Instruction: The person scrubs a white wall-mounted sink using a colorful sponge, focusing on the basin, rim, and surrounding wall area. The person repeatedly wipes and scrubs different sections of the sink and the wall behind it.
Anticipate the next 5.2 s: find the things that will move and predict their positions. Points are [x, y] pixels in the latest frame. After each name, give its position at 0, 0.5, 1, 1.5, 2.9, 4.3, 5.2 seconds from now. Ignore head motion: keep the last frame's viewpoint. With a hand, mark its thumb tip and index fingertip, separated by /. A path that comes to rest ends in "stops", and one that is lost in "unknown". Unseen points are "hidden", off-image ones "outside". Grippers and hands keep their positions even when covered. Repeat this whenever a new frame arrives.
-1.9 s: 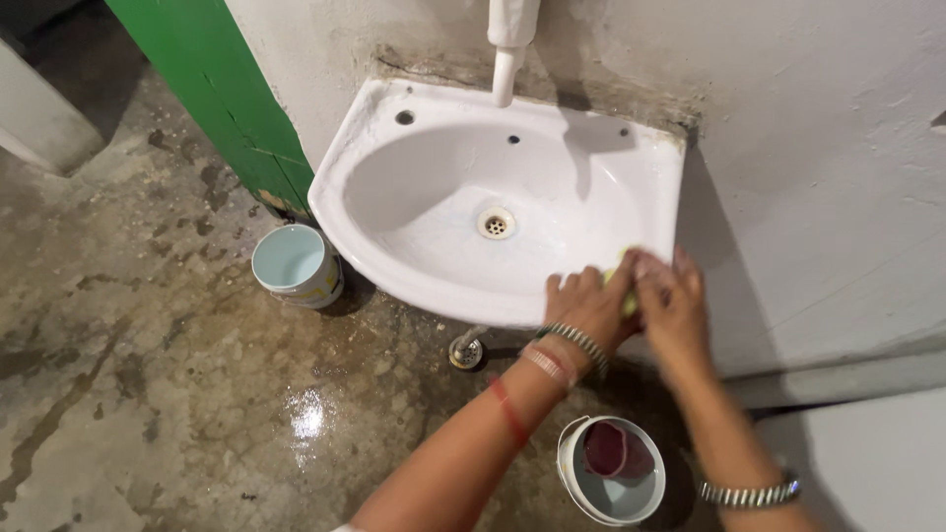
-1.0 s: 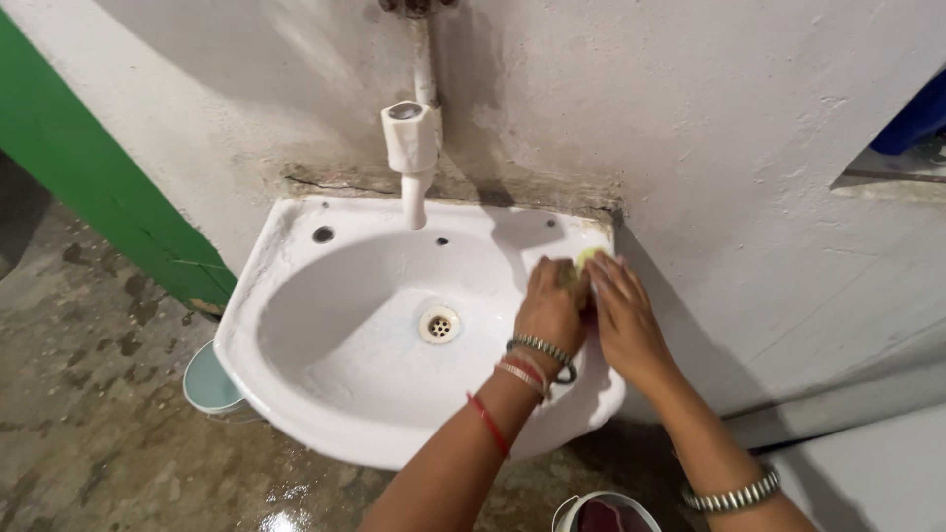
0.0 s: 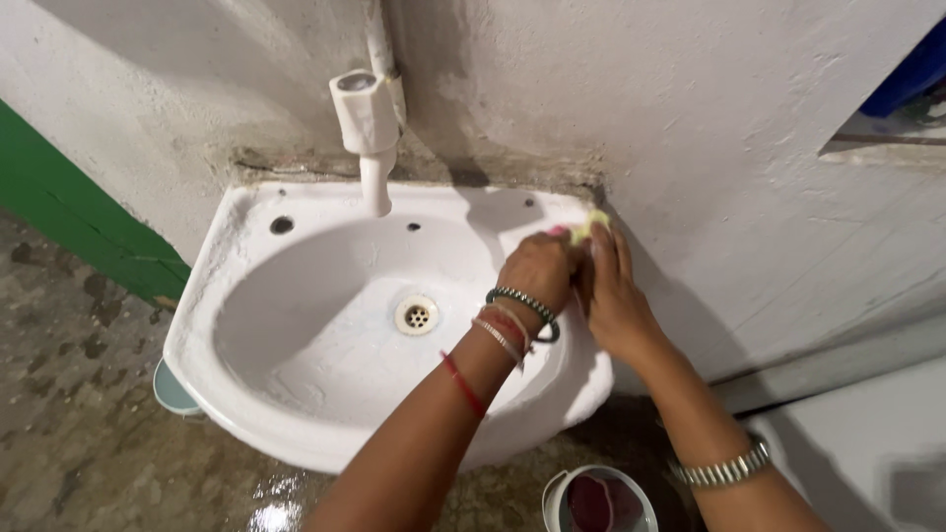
pink and yellow mesh sponge: [581, 229] [578, 194] [580, 275] [465, 384] [329, 404] [267, 263] [280, 274]
left hand: [576, 263]/[576, 263] [573, 241]/[579, 219] [586, 341]/[589, 296] [462, 430]/[470, 388] [337, 458]/[335, 410] [261, 299]/[269, 277] [284, 260]/[307, 256]
right hand: [583, 270]/[599, 222] [594, 251]/[588, 180] [590, 349]/[598, 281] [500, 443]/[479, 386] [361, 434]/[343, 391] [276, 287]/[259, 261] [232, 252]/[258, 247]

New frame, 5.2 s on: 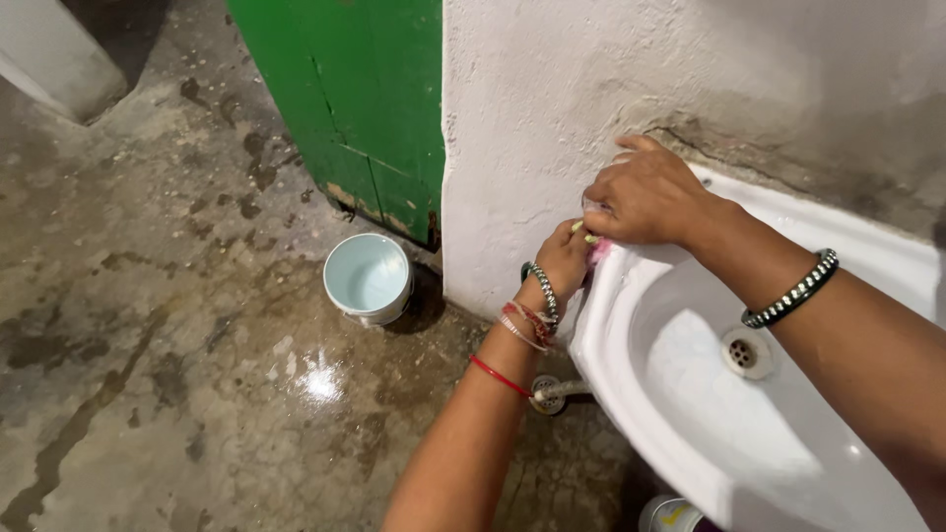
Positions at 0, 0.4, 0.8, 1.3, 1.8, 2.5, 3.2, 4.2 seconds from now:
pink and yellow mesh sponge: [594, 244] [573, 349] [575, 353] [662, 424] outside hidden hidden hidden
left hand: [584, 225]/[596, 224] [558, 323]/[573, 313] [559, 325]/[561, 305] [654, 455]/[627, 395] outside/[876, 485] [623, 367]/[646, 329] [717, 505]/[730, 440] [736, 521]/[750, 440]
right hand: [590, 213]/[600, 212] [557, 312]/[569, 311] [555, 328]/[562, 311] [679, 479]/[678, 442] outside [634, 396]/[658, 343] [763, 516]/[780, 475] [748, 504]/[778, 453]

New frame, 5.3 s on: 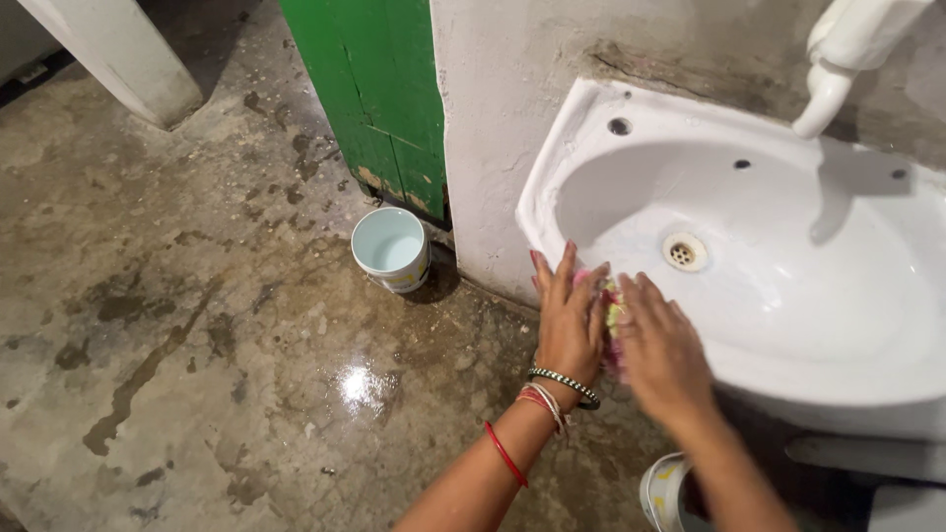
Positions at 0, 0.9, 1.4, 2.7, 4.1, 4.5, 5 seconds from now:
pink and yellow mesh sponge: [609, 310] [634, 312] [567, 212] [713, 383] [757, 353] [862, 324] [668, 306]
left hand: [605, 292]/[607, 266] [631, 306]/[638, 281] [564, 205]/[573, 183] [717, 366]/[703, 302] [746, 354]/[740, 311] [855, 353]/[841, 321] [654, 340]/[658, 295]
right hand: [626, 309]/[626, 269] [635, 314]/[643, 292] [570, 215]/[577, 205] [720, 331]/[717, 313] [769, 361]/[760, 327] [895, 345]/[869, 318] [677, 329]/[683, 297]

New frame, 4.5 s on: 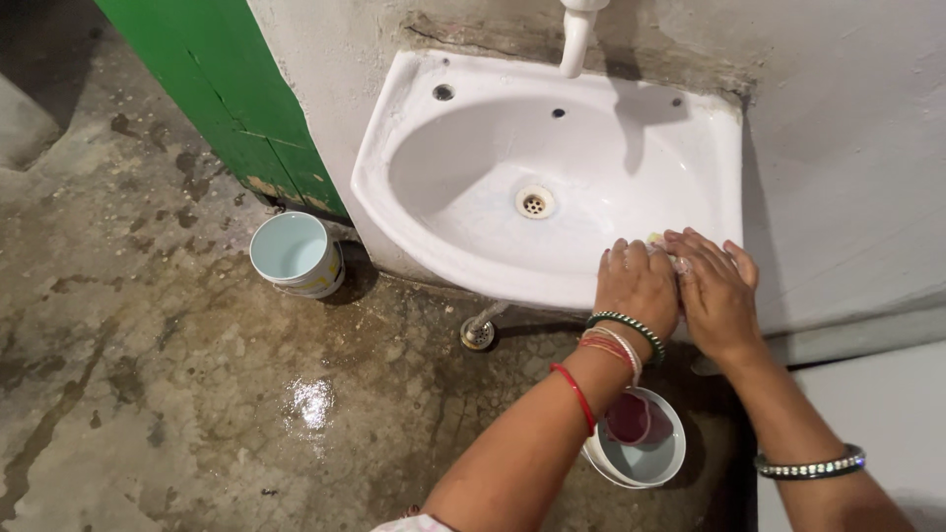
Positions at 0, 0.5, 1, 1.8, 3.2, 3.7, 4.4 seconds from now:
pink and yellow mesh sponge: [665, 251] [502, 262] [408, 185] [696, 286] [630, 334] [699, 316] [704, 315]
left hand: [664, 277]/[654, 252] [497, 295]/[497, 254] [415, 217]/[421, 187] [673, 312]/[680, 253] [602, 357]/[581, 317] [660, 351]/[658, 331] [674, 357]/[662, 338]
right hand: [685, 264]/[670, 245] [510, 281]/[510, 251] [425, 219]/[436, 192] [720, 288]/[701, 260] [684, 311]/[653, 288] [775, 281]/[705, 274] [783, 277]/[709, 271]

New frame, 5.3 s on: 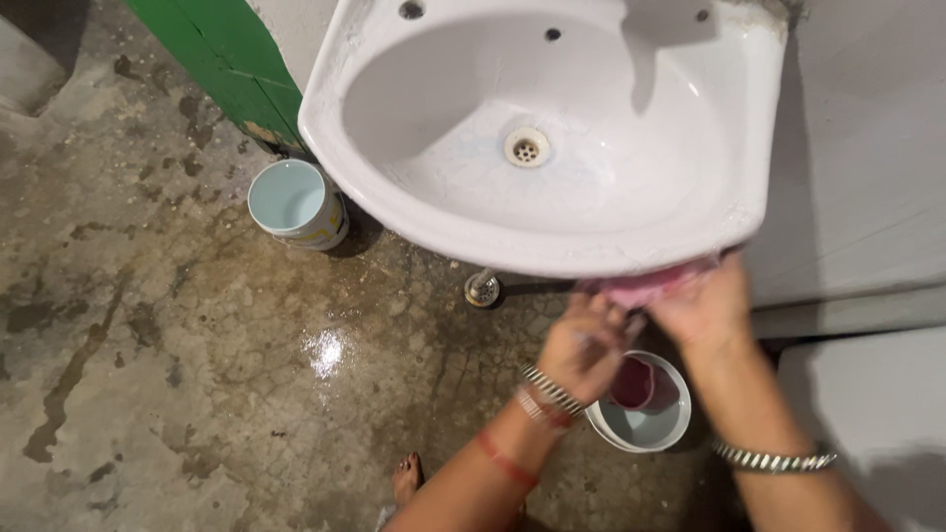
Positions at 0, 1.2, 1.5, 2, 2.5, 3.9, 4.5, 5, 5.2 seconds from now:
pink and yellow mesh sponge: [653, 284] [547, 296] [441, 252] [369, 188] [367, 176] [400, 216] [393, 208] [399, 226] [365, 178]
left hand: [616, 334]/[598, 283] [468, 277]/[485, 277] [366, 228]/[414, 211] [277, 144]/[350, 139] [332, 127]/[360, 121] [317, 134]/[383, 134] [303, 126]/[386, 133] [302, 140]/[381, 149] [270, 103]/[370, 113]
right hand: [735, 234]/[669, 221] [578, 316]/[580, 286] [478, 284]/[489, 244] [396, 230]/[415, 206] [390, 214]/[405, 193] [424, 250]/[446, 224] [420, 236]/[442, 210] [420, 251]/[445, 226] [394, 212]/[417, 186]

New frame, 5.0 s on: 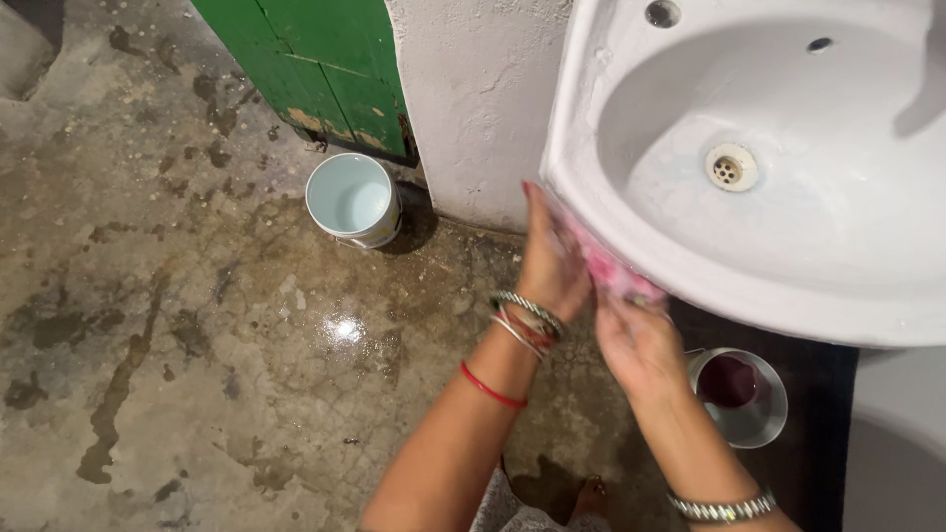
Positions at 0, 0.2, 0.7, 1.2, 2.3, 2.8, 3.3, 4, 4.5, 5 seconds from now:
pink and yellow mesh sponge: [606, 267] [556, 213] [554, 211] [566, 224] [878, 308] [921, 305] [902, 297] [859, 324] [883, 295] [737, 296]
left hand: [521, 184]/[578, 180] [474, 139]/[569, 140] [473, 146]/[568, 141] [491, 168]/[556, 164] [841, 310]/[819, 278] [877, 320]/[852, 276] [875, 316]/[849, 278] [844, 344]/[807, 324] [903, 336]/[873, 292] [739, 314]/[736, 242]
right hand: [616, 290]/[635, 258] [576, 246]/[595, 214] [577, 251]/[592, 214] [590, 258]/[602, 220] [906, 293]/[878, 261] [944, 292]/[923, 245] [929, 302]/[909, 249] [899, 332]/[881, 302] [875, 305]/[910, 313] [748, 271]/[744, 248]

